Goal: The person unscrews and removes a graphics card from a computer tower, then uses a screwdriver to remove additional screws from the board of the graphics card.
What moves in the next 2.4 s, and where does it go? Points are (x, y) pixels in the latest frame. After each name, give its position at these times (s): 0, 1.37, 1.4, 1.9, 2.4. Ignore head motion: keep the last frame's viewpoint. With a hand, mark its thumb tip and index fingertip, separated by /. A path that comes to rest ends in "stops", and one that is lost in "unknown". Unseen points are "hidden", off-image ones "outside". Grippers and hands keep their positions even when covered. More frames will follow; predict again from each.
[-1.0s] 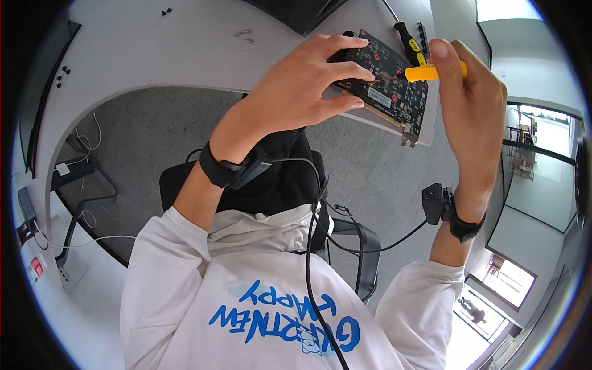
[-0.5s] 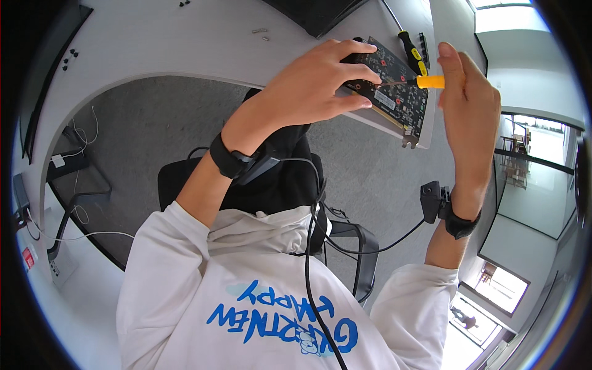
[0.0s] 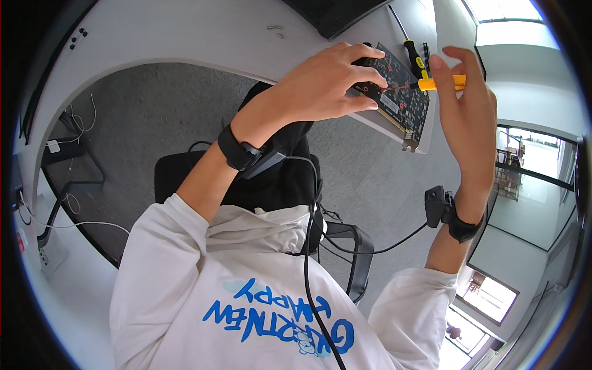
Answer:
left hand: (370, 103)/(380, 87) (372, 102)/(380, 86) (372, 102)/(380, 86) (371, 102)/(382, 83) (430, 93)/(433, 61)
right hand: (436, 66)/(438, 52) (445, 94)/(432, 67) (444, 91)/(434, 67) (429, 72)/(437, 55) (434, 70)/(445, 59)

